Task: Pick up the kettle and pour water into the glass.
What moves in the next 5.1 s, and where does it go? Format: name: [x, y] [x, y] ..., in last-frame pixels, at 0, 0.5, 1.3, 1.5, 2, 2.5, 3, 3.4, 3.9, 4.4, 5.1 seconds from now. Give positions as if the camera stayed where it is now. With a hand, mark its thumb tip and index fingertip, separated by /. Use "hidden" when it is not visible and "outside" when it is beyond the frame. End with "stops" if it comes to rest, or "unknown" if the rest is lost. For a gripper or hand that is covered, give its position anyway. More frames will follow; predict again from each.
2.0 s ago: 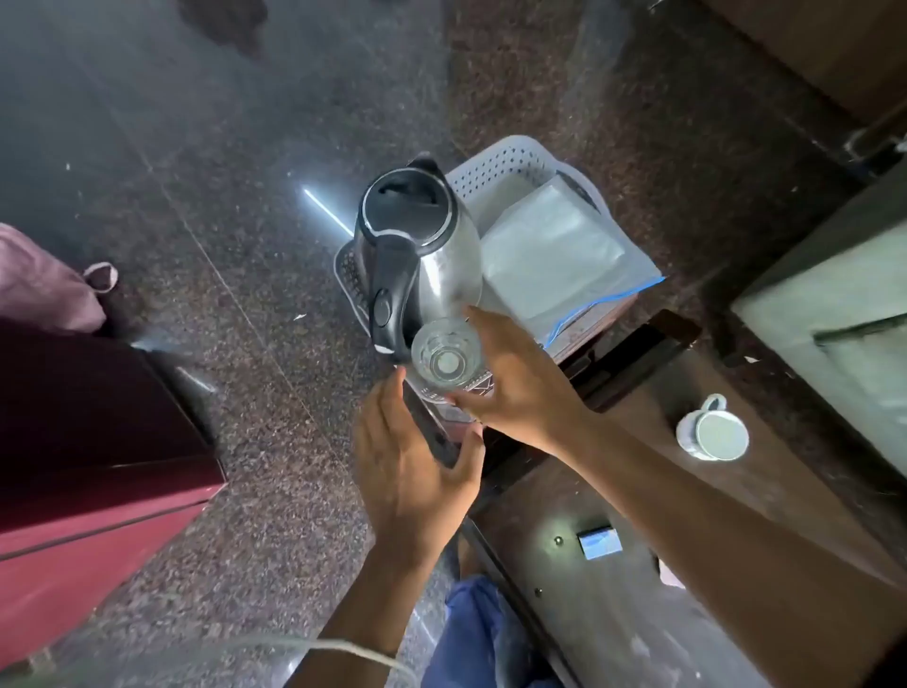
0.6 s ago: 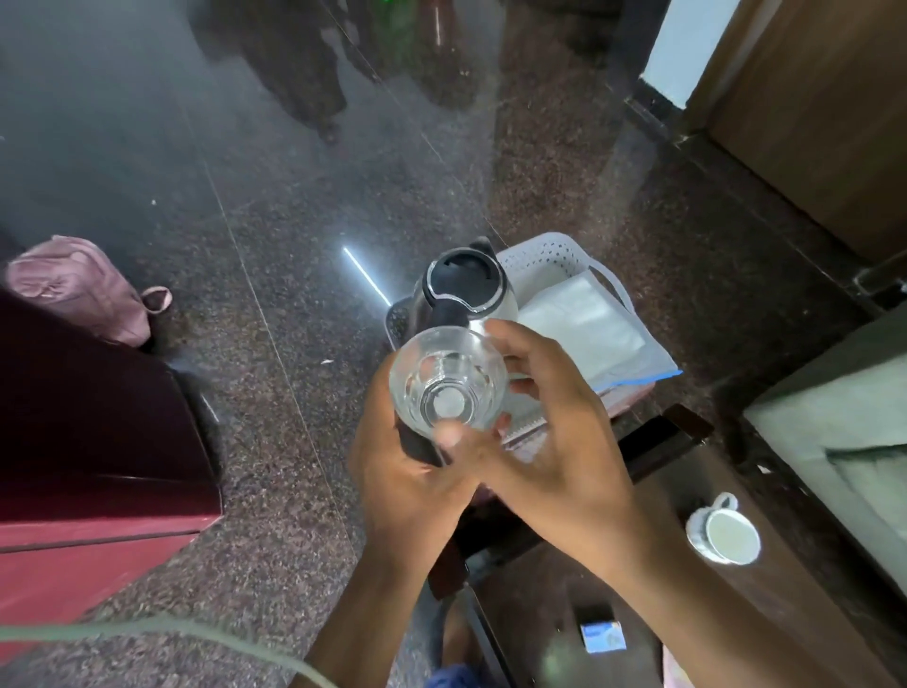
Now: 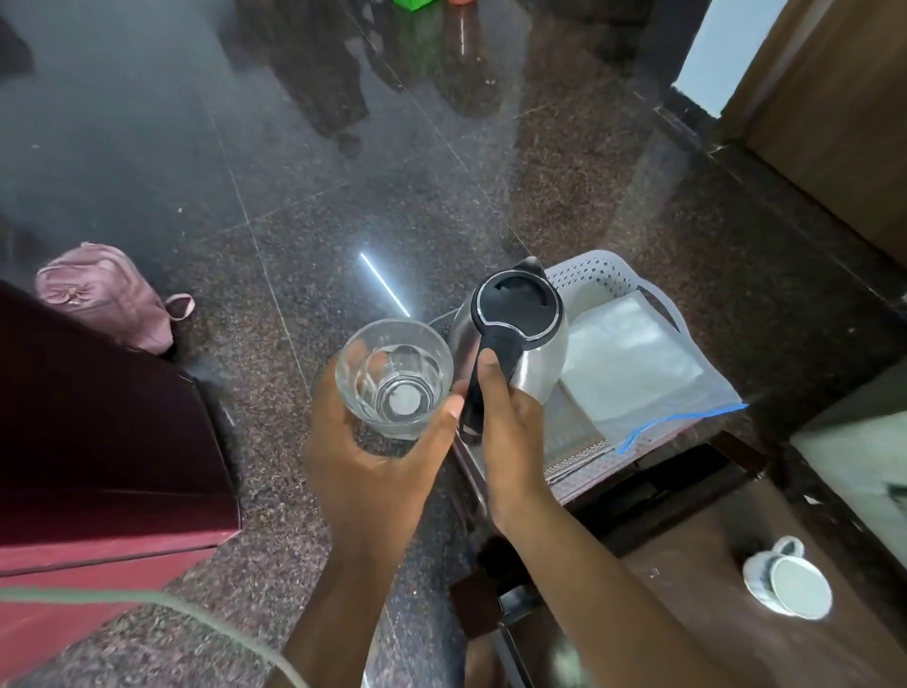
steel kettle with black lid and handle: [512, 335] [512, 331] [642, 307] [838, 339] outside hidden hidden hidden hidden hidden hidden
clear drinking glass: [395, 377] [393, 354] [444, 311] [549, 337] outside outside outside outside outside outside outside
left hand: [450, 396]/[365, 345] [441, 371]/[364, 324] [497, 338]/[430, 279] [602, 375]/[537, 296] outside outside outside outside outside outside outside
right hand: [485, 353]/[449, 390] [494, 347]/[475, 412] [668, 328]/[652, 430] [906, 379]/[831, 489] unknown

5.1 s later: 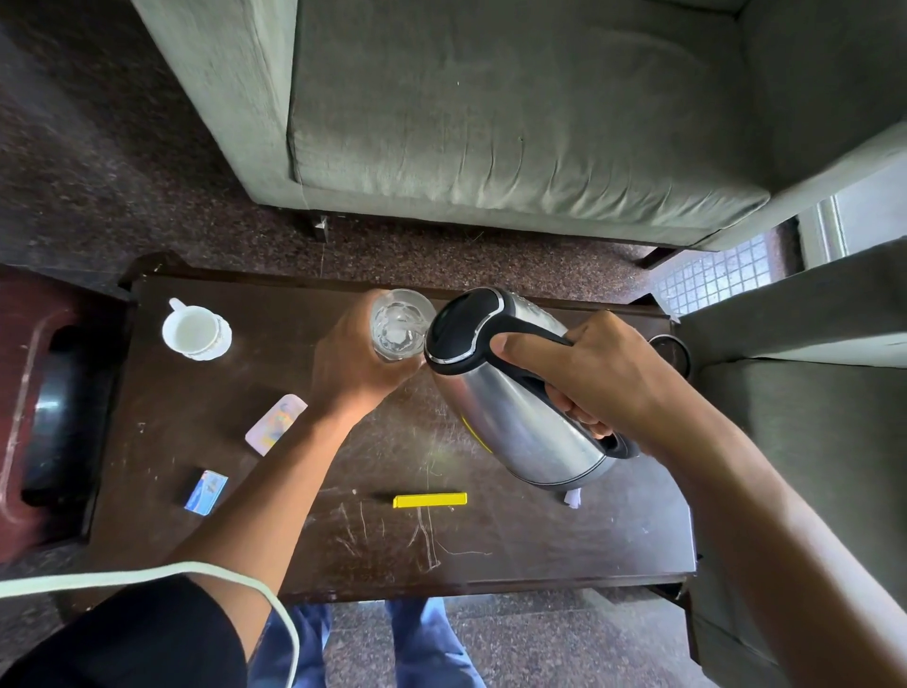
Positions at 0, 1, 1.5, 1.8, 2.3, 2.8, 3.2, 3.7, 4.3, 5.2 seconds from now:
steel kettle with black lid and handle: [516, 383] [520, 379] [508, 386] [509, 392] [514, 393] [517, 391] [512, 378] [531, 330] [575, 280] [543, 251]
clear drinking glass: [401, 325] [405, 324] [402, 332] [403, 334] [407, 336] [409, 337] [409, 331] [405, 328] [412, 347] [400, 351]
left hand: [428, 351]/[392, 297] [435, 347]/[401, 297] [434, 353]/[394, 302] [438, 354]/[397, 303] [441, 356]/[403, 309] [445, 358]/[409, 309] [441, 352]/[410, 305] [438, 350]/[398, 303] [435, 374]/[406, 328] [436, 363]/[368, 282]
right hand: [493, 338]/[552, 398] [493, 328]/[538, 393] [483, 338]/[544, 399] [483, 345]/[545, 406] [486, 345]/[546, 405] [493, 345]/[553, 403] [506, 341]/[565, 405] [575, 334]/[608, 407] [617, 313]/[627, 389] [580, 279]/[604, 361]

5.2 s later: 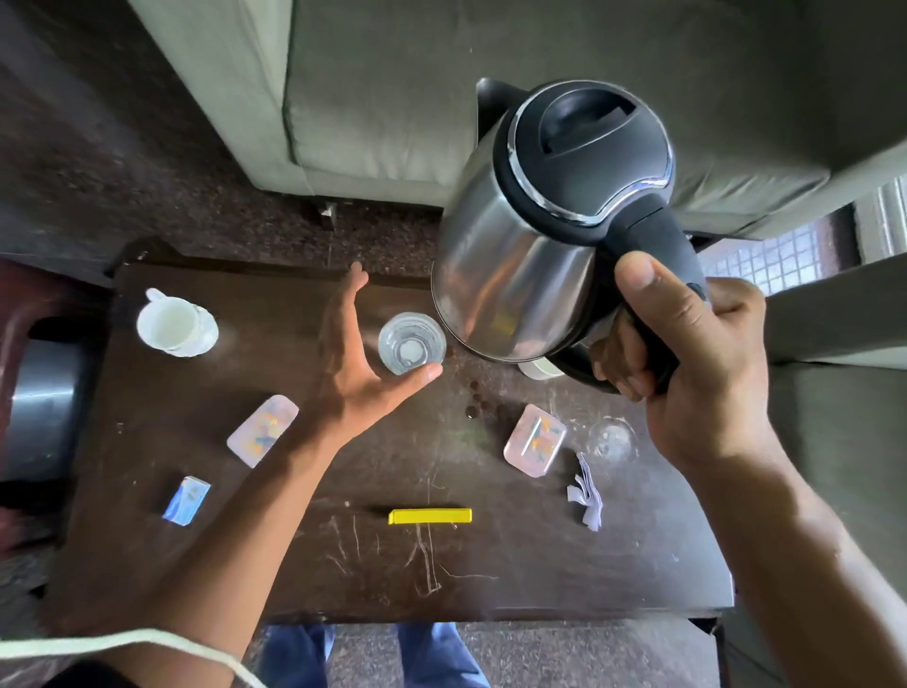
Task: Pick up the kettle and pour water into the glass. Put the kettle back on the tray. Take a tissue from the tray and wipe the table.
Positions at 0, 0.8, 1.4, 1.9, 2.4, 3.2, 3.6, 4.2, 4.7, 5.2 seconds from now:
steel kettle with black lid and handle: [556, 224] outside outside outside outside outside stops
white tissues: hidden outside outside outside outside outside outside outside outside [9, 191]
left hand: [434, 366]/[359, 272] outside outside outside outside outside outside outside outside outside

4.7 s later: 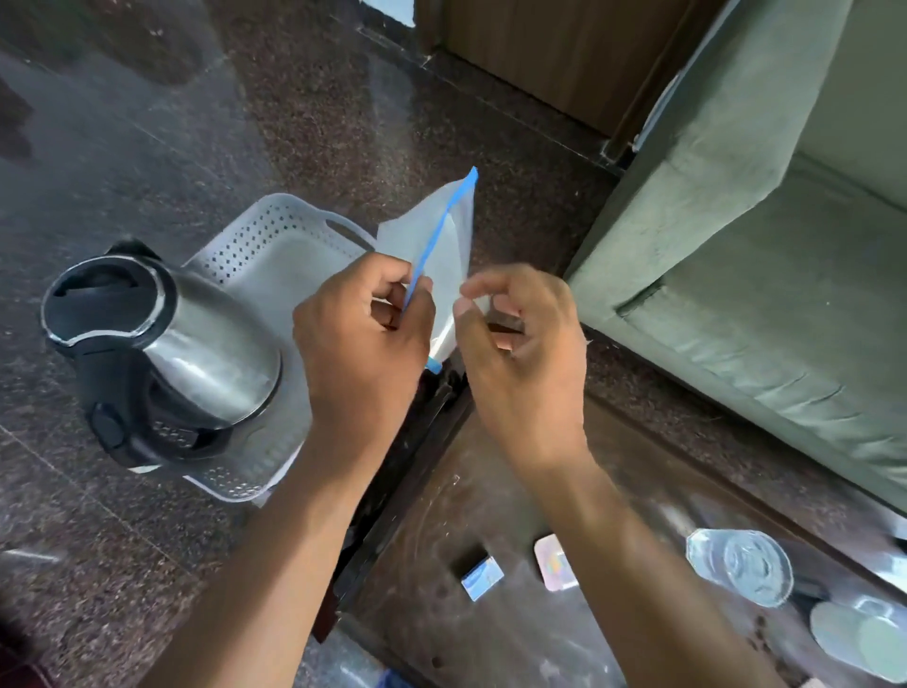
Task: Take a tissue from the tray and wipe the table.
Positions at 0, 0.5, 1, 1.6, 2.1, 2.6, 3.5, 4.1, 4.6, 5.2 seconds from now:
clear zip bag with blue seal: [434, 255] [733, 396] [832, 510] outside outside outside outside outside outside outside
white tissues: [439, 270] [702, 389] [786, 492] [864, 547] [862, 561] outside outside outside outside outside
left hand: [418, 277]/[411, 288] [721, 437]/[690, 435] [712, 447]/[738, 459] [783, 486]/[818, 504] [809, 513]/[847, 535] [823, 557]/[840, 536] [845, 605]/[894, 590] [842, 594]/[884, 584] [851, 593]/[894, 584] [846, 529]/[878, 517]
right hand: [467, 302]/[465, 287] [728, 424]/[731, 356] outside outside outside outside outside outside outside outside

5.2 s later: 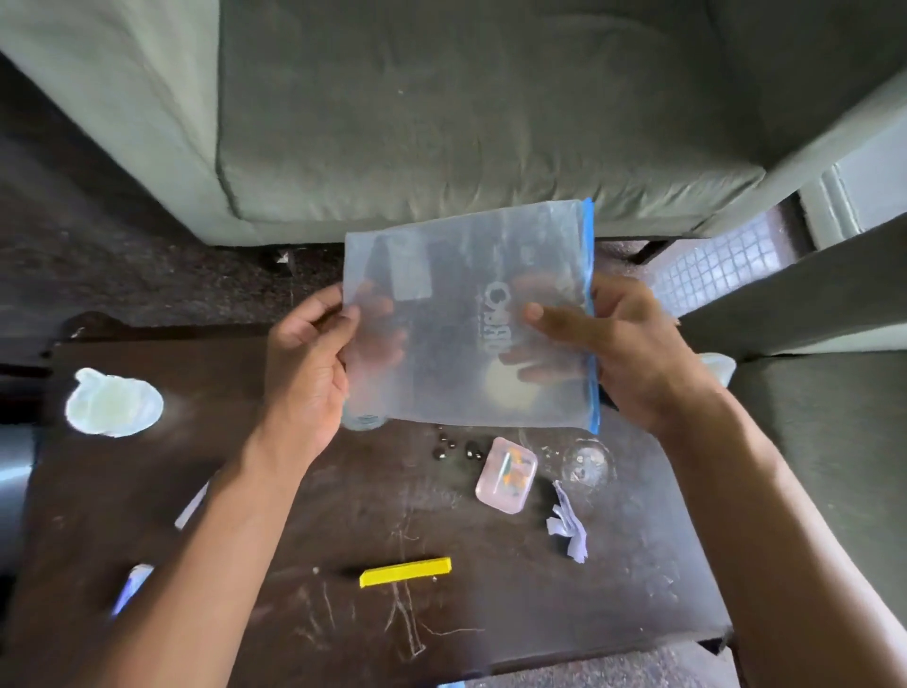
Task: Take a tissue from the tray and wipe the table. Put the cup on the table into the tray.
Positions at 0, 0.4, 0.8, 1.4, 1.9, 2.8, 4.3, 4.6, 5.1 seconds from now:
clear zip bag with blue seal: [475, 315] [271, 326] outside outside outside outside stops
white cup: [512, 384] [512, 384] [512, 384] [512, 384] [512, 384] [512, 384] [506, 362] [402, 326] [83, 389]
left hand: [358, 320]/[367, 292] [84, 322]/[88, 291] outside outside outside outside [448, 421]/[424, 346] [404, 398]/[352, 312] [130, 399]/[88, 334]
right hand: [528, 315]/[514, 305] [335, 323]/[303, 293] outside outside outside outside [485, 382]/[521, 344] [378, 355]/[416, 298] [35, 438]/[117, 366]

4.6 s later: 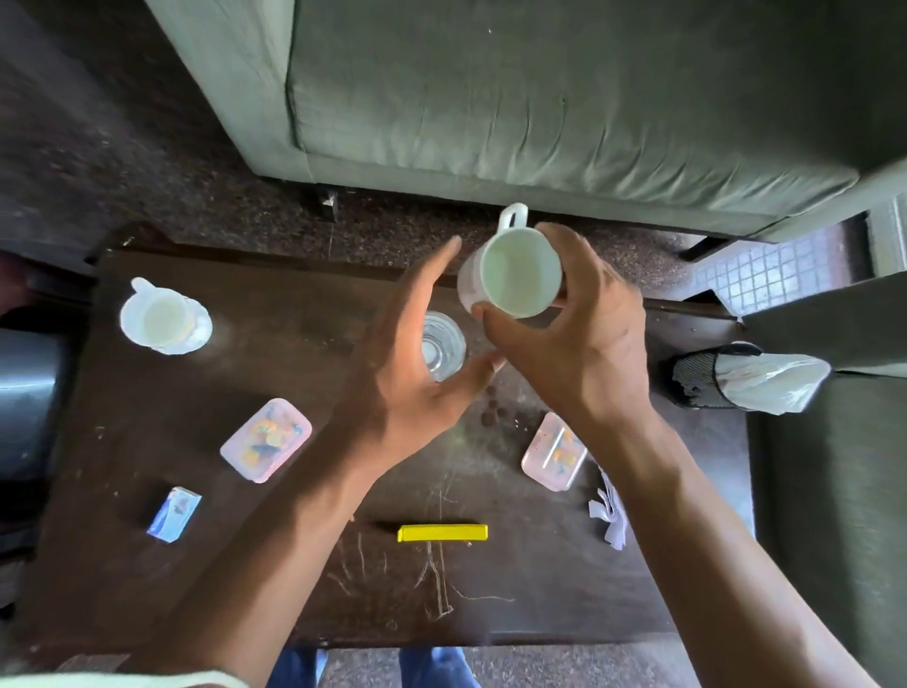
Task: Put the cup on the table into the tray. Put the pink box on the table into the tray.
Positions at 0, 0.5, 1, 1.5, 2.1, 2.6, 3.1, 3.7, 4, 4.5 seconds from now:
white cup: [162, 319] [162, 319] [162, 319] [131, 310] outside outside outside outside outside hidden
white cup: [513, 272] [148, 287] outside outside outside outside outside outside outside hidden
left hand: [497, 352]/[449, 252] [221, 307]/[177, 231] outside outside outside outside outside outside outside [155, 359]/[132, 307]
right hand: [482, 301]/[528, 245] [122, 333]/[206, 270] [107, 338]/[140, 254] [123, 340]/[139, 280] outside outside outside outside outside [331, 344]/[339, 288]

